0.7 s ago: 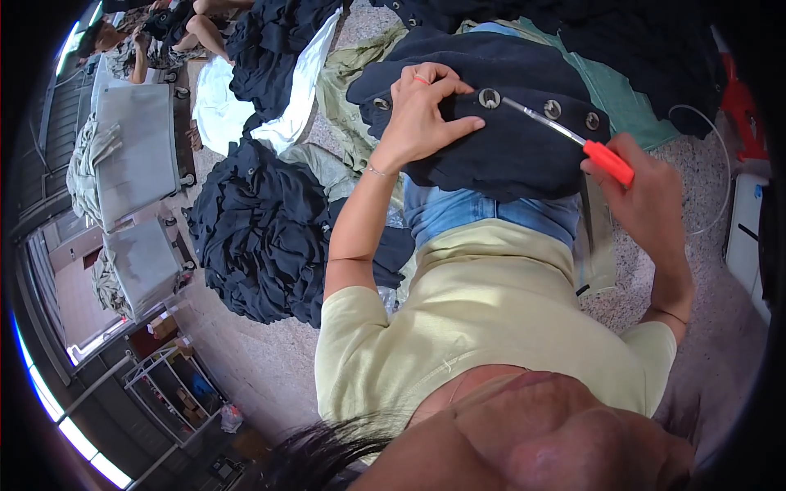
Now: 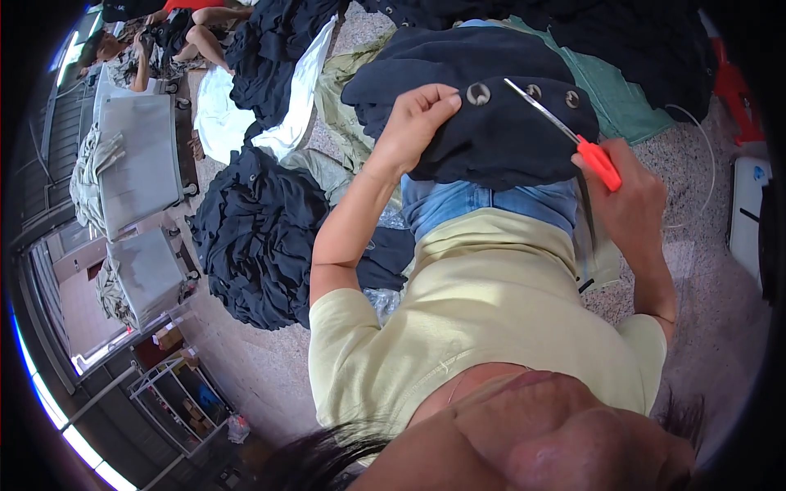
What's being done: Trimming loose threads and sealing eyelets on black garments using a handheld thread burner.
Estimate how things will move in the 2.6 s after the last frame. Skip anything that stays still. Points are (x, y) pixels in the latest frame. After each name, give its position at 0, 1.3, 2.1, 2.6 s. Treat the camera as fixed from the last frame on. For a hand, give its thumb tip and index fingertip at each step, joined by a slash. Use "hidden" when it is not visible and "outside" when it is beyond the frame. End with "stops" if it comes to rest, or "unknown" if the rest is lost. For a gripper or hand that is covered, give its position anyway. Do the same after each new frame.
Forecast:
red-handled scissors: (577, 140) (595, 202) (606, 213) (595, 219)
left hand: (460, 99)/(463, 96) (546, 125)/(533, 93) (548, 150)/(571, 124) (568, 132)/(565, 113)
right hand: (578, 163)/(601, 160) (586, 214)/(605, 222) (597, 225)/(610, 228) (586, 230)/(601, 238)

